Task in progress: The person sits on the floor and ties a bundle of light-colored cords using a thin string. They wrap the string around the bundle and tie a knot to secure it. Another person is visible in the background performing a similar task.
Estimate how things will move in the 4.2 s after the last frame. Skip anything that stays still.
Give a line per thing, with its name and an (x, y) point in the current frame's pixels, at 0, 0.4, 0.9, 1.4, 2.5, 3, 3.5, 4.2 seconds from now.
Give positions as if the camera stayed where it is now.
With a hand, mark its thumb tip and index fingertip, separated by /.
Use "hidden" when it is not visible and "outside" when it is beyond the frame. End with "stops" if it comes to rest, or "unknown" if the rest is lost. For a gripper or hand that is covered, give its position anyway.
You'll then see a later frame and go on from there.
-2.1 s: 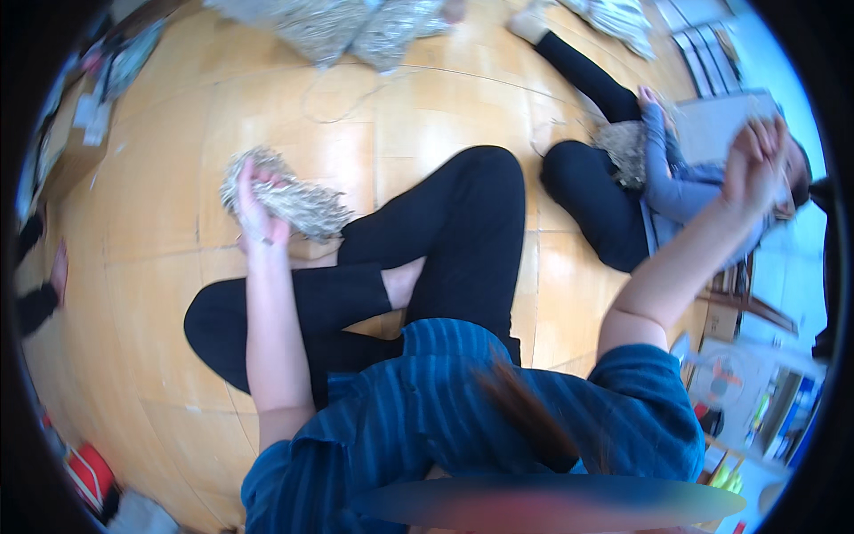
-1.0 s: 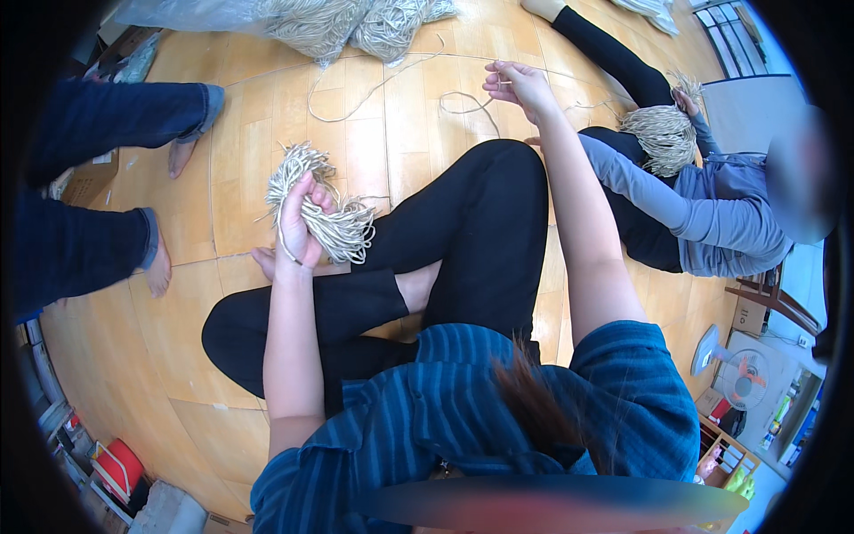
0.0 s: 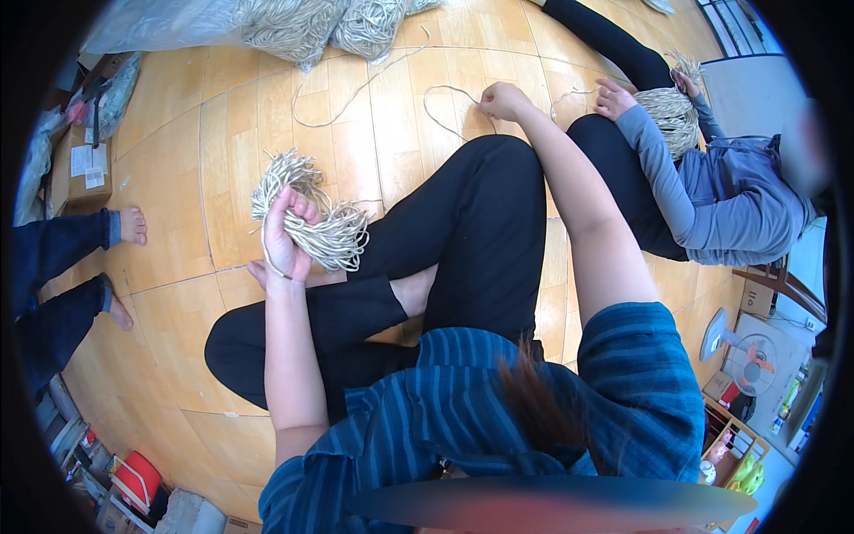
bundle of light-colored cords: (307, 214) (308, 215) (303, 220) (298, 265) (309, 217) (316, 214) (315, 215) (302, 215)
single light-colored cord: (440, 89) (441, 90) (438, 88) (429, 93) (347, 171) (352, 173) (350, 177) (351, 130)
left hand: (282, 189)/(287, 204) (283, 190)/(289, 205) (264, 202)/(271, 218) (241, 242)/(256, 232) (325, 191)/(328, 190) (336, 189)/(338, 180) (330, 189)/(332, 175) (285, 192)/(294, 182)
right hand: (478, 111)/(487, 112) (492, 113)/(502, 113) (500, 139)/(508, 133) (476, 118)/(473, 118) (334, 161)/(319, 163) (339, 160)/(334, 161) (337, 166)/(333, 167) (370, 87)/(376, 87)

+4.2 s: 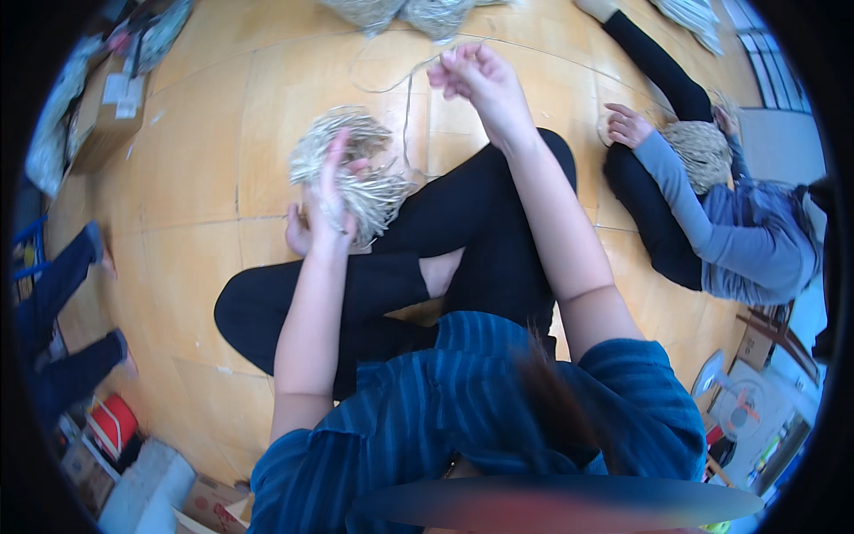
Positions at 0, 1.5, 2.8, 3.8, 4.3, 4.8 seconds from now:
bundle of light-colored cords: (347, 171) (332, 180) (286, 201) (299, 196) (304, 194) (309, 193)
single light-colored cord: (408, 100) (498, 62) stops
left hand: (336, 145)/(345, 137) (283, 152)/(296, 143) (244, 166)/(279, 144) (269, 158)/(285, 150) (284, 158)/(308, 141) (311, 155)/(325, 154)
right hand: (446, 59)/(449, 61) (647, 502)/outside (342, 163)/(335, 147) (335, 137)/(331, 131) (320, 173)/(319, 168) (328, 152)/(332, 163)

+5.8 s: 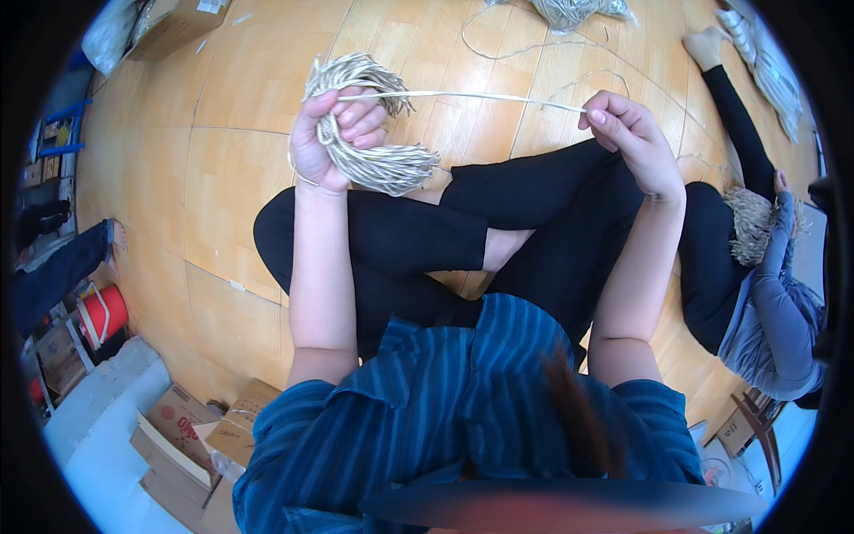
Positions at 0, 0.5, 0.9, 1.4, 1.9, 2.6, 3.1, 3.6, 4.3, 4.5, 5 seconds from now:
bundle of light-colored cords: (360, 127) (351, 129) (342, 130) (339, 126) (387, 125) (401, 125) (411, 128) (416, 132) (414, 133) (411, 132) (400, 129)
thin light-colored string: (467, 95) (475, 83) (455, 86) (436, 112) (480, 80) (454, 73) (457, 71) (453, 98) (425, 113) (422, 113) (410, 109)
left hand: (323, 93)/(328, 114) (303, 95)/(308, 115) (302, 92)/(307, 112) (287, 98)/(299, 113) (372, 82)/(402, 81) (422, 90)/(425, 90) (437, 95)/(449, 90) (436, 96)/(450, 95) (416, 101)/(424, 96) (410, 98)/(416, 92) (407, 94)/(413, 88)
right hand: (593, 110)/(584, 125) (617, 99)/(604, 103) (601, 89)/(591, 94) (572, 110)/(567, 113) (523, 99)/(529, 101) (492, 86)/(491, 75) (494, 88)/(498, 81) (467, 104)/(467, 94) (426, 122)/(427, 133) (424, 120)/(427, 138) (411, 117)/(418, 135)

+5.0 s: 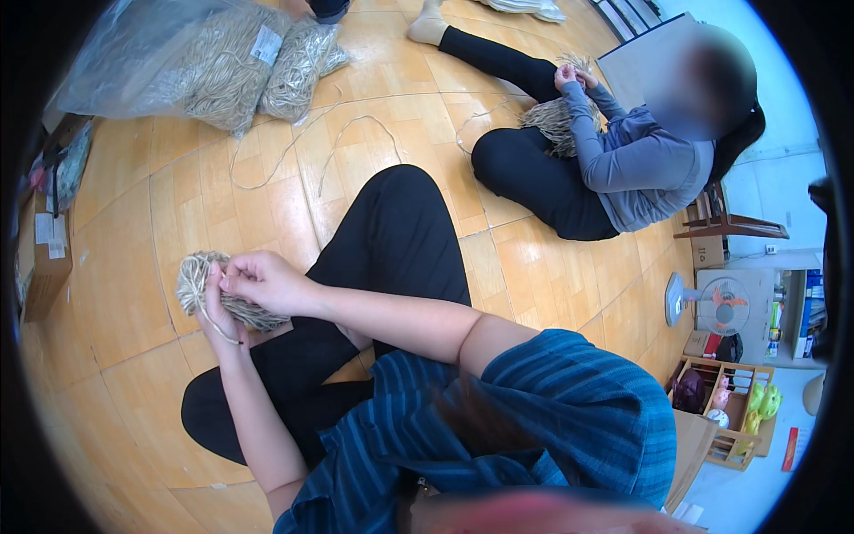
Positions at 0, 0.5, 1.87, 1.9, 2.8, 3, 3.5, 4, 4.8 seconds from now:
thin light-colored string: (222, 276) (259, 208) (250, 252) (252, 250) (248, 250) (238, 244) hidden hidden hidden
left hand: (214, 266)/(216, 257) (207, 268)/(218, 248) (222, 277)/(227, 249) (222, 277)/(228, 249) (230, 263)/(233, 247) (204, 264)/(214, 245) (196, 267)/(201, 253) (162, 254)/(172, 264) (190, 303)/(227, 259)
right hand: (223, 284)/(236, 292) (282, 203)/(288, 213) (265, 241)/(264, 242) (267, 238)/(267, 239) (259, 253)/(258, 246) (263, 259)/(250, 237) (238, 323)/(225, 297) (261, 333)/(250, 330) (259, 315)/(250, 291)

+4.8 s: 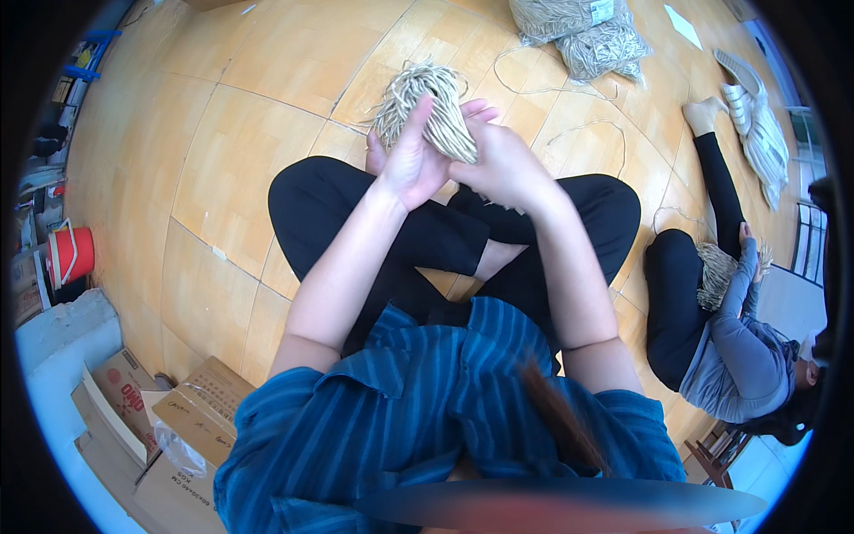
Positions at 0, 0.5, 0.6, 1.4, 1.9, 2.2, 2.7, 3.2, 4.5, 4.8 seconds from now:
bundle of light-colored cords: (438, 123) (404, 122) (396, 120) (443, 129) (277, 250) (358, 300) (415, 266) (417, 261) (425, 251) (425, 251)
thin light-colored string: hidden hidden hidden hidden hidden hidden (458, 264) (458, 264) (438, 226) (441, 231)
left hand: (421, 98)/(475, 106) (396, 77)/(393, 104) (383, 74)/(379, 98) (465, 119)/(467, 125) (306, 234)/(322, 232) (383, 274)/(400, 261) (423, 242)/(409, 228) (429, 193)/(414, 187) (438, 231)/(444, 234) (440, 240)/(445, 243)
right hand: (457, 169)/(463, 146) (459, 187)/(444, 146) (476, 167)/(460, 149) (458, 93)/(444, 126) (350, 315)/(336, 273) (436, 288)/(429, 276) (465, 203)/(445, 184) (489, 189)/(490, 185) (441, 216)/(442, 215) (446, 231)/(453, 230)

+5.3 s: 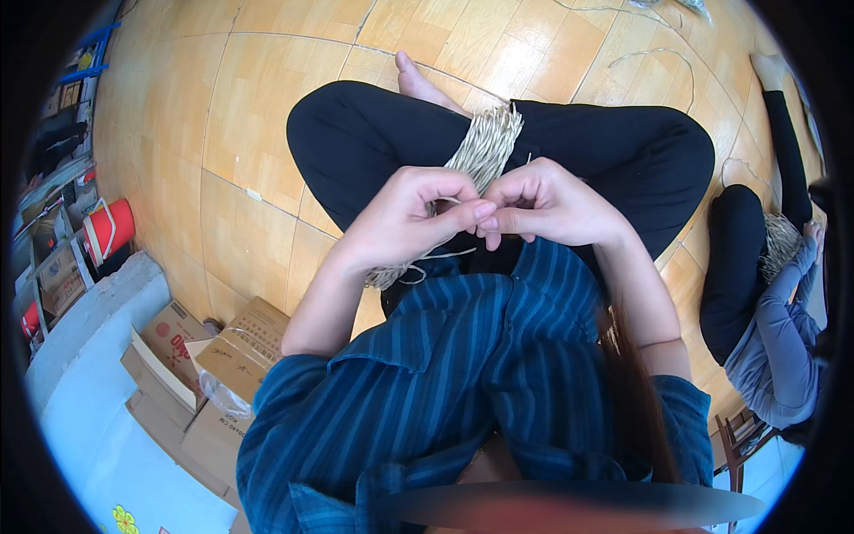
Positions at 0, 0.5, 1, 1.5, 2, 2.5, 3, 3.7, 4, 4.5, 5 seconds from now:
thin light-colored string: (478, 214) (475, 179) (466, 183) (447, 182) (460, 191) (490, 206) (451, 173) (485, 182) (482, 179) (488, 176) (494, 168)
left hand: (489, 213)/(480, 222) (467, 167)/(465, 192) (434, 165)/(439, 199) (403, 158)/(394, 190) (411, 174)/(400, 203) (430, 189)/(420, 216) (421, 175)/(447, 175) (485, 201)/(477, 194) (479, 201)/(470, 201) (485, 199)/(474, 198) (498, 201)/(483, 203)
right hand: (488, 222)/(492, 232) (487, 173)/(492, 200) (499, 178)/(513, 204) (467, 171)/(483, 199) (481, 174)/(499, 206) (517, 193)/(537, 221) (464, 181)/(471, 195) (499, 203)/(505, 198) (496, 201)/(501, 194) (500, 192)/(502, 184) (503, 194)/(512, 187)

